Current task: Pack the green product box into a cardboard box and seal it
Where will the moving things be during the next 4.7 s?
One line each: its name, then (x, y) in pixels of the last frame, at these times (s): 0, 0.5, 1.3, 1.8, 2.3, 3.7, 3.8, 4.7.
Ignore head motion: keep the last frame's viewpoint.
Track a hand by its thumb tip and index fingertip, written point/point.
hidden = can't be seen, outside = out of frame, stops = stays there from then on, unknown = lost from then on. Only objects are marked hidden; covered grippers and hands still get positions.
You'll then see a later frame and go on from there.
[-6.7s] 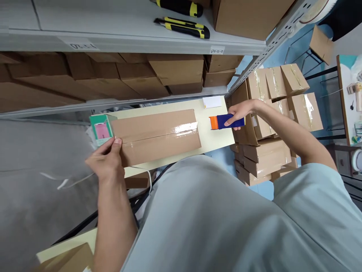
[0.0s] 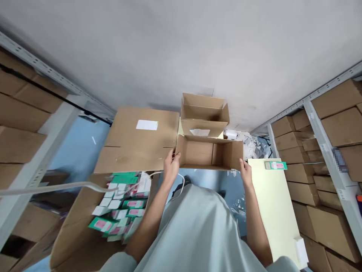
long cardboard box with taped bottom: (209, 153) (205, 141) stops
crumpled paper wad: hidden hidden (193, 120) (187, 129) (194, 119) (214, 145) stops
crumpled paper wad: hidden hidden hidden hidden hidden (195, 129) (196, 126) (209, 152)
left hand: (179, 153)/(178, 147) (179, 144)/(176, 139) (183, 131)/(185, 130) (181, 135)/(186, 131) (182, 132)/(186, 130) stops
right hand: (240, 159)/(241, 167) (228, 144)/(233, 153) (211, 109)/(209, 109) (185, 134)/(189, 127) (198, 118)/(196, 117) (194, 121)/(191, 122) (195, 120)/(191, 116) (189, 123)/(188, 119)

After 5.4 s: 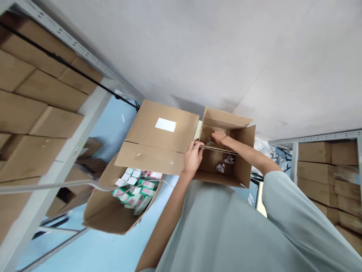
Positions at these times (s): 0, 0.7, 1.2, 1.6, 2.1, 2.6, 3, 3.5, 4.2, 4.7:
long cardboard box with taped bottom: (223, 167) (223, 167) (223, 167) (223, 167) (222, 163) (230, 178) (281, 255) outside outside (324, 271)
open cardboard box with white label: (227, 130) (227, 132) (243, 130) (279, 144) (247, 155) stops
crumpled paper wad: (229, 159) (229, 159) (229, 159) (229, 159) (231, 159) (242, 174) (276, 241) outside outside outside
crumpled paper wad: (221, 168) (221, 168) (221, 168) (221, 168) (222, 167) (229, 180) (255, 227) (266, 253) (273, 242) (274, 242)
crumpled paper wad: (210, 141) (209, 160) (209, 160) (209, 160) (210, 161) (218, 169) (250, 207) (267, 234) (274, 228) (274, 227)
left hand: (202, 147)/(204, 146) (202, 148)/(203, 143) (217, 142)/(218, 129) (264, 145)/(276, 133) (206, 158)/(193, 144) (199, 170)/(196, 158) (258, 211)/(261, 199) (295, 251)/(296, 242) (299, 231)/(298, 222) (292, 205)/(292, 190)
right hand: (214, 138)/(213, 138) (233, 152)/(234, 149) (269, 151)/(264, 152) (289, 179)/(279, 178) (246, 173)/(249, 171) (261, 200)/(257, 201) outside outside outside outside

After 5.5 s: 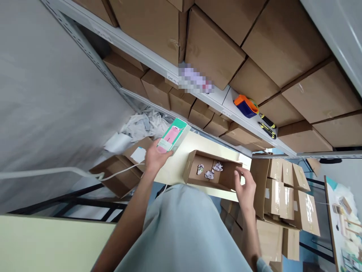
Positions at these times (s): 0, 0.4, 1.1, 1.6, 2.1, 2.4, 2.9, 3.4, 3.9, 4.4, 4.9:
long cardboard box with taped bottom: (214, 172) (214, 170) (214, 170) (214, 170) (214, 170) (214, 169) (185, 199) outside outside stops
green and pink product box: (173, 135) (214, 173) (212, 169) (213, 165) (213, 165) (213, 165) (177, 194) outside outside stops
crumpled paper wad: (209, 175) (209, 175) (209, 175) (209, 175) (209, 175) (209, 175) (184, 198) hidden hidden hidden hidden
crumpled paper wad: (200, 169) (200, 169) (200, 169) (200, 169) (200, 169) (200, 169) (170, 202) hidden hidden hidden hidden
left hand: (171, 151)/(163, 140) (197, 180)/(207, 162) (210, 172)/(211, 166) (211, 173)/(212, 163) (201, 182)/(198, 173) (192, 177)/(188, 172) (132, 258)/(139, 251) outside outside outside outside
right hand: (237, 172)/(235, 169) (237, 182)/(242, 163) (213, 168)/(215, 163) (233, 176)/(233, 172) (239, 182)/(239, 182) (238, 182)/(238, 185) (221, 200)/(221, 199) outside outside outside outside

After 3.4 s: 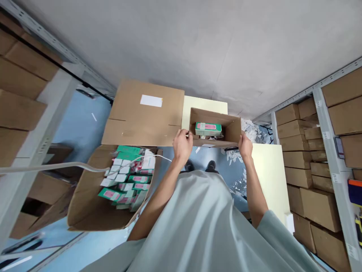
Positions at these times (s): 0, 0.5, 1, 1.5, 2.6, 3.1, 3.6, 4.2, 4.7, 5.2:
long cardboard box with taped bottom: (215, 128) (211, 121) stops
green and pink product box: (208, 129) (204, 120) stops
cardboard box of white foam sheets: hidden hidden hidden (183, 143) (189, 135) (187, 139) (179, 163) (133, 193) (130, 123) (213, 54)
left hand: (189, 133)/(191, 135) (178, 130)/(181, 132) (186, 160)/(187, 158) (183, 169)/(184, 168) (190, 142)/(187, 139) (194, 144)/(192, 142) (187, 170)/(184, 172) (129, 217)/(131, 208) (93, 164)/(104, 159) (216, 54)/(210, 61)
right hand: (242, 137)/(240, 137) (242, 126)/(243, 128) (206, 152)/(208, 154) (197, 158)/(198, 159) (196, 139)/(196, 141) unknown

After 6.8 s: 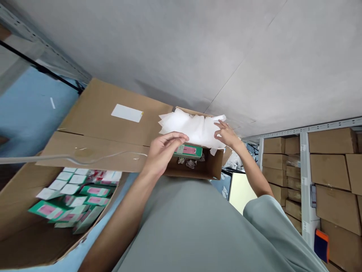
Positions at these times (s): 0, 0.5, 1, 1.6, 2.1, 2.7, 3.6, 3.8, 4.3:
long cardboard box with taped bottom: (195, 163) (195, 163) (195, 163) (195, 163) (195, 163) (195, 163) (190, 168) (196, 176) (222, 221)
white foam sheet: (214, 131) (220, 133) (201, 166) (189, 165) (189, 164) (189, 164) (203, 168) (209, 178) (242, 223)
white foam sheet: hidden hidden (213, 140) (213, 140) (213, 156) (197, 159) (206, 168) (211, 180) (238, 238)
left hand: (186, 140)/(185, 139) (190, 150)/(187, 148) (182, 152)/(182, 152) (173, 167)/(179, 162) (181, 160)/(182, 158) (187, 169)/(184, 169) (215, 180)/(211, 182) (215, 192)/(214, 193) (250, 247)/(248, 248)
right hand: (219, 137)/(215, 138) (226, 137)/(222, 138) (202, 177)/(196, 176) (189, 173)/(187, 172) (219, 163)/(212, 160) (201, 165)/(200, 161) (216, 182)/(213, 183) (220, 197)/(216, 197) (235, 269)/(230, 262)

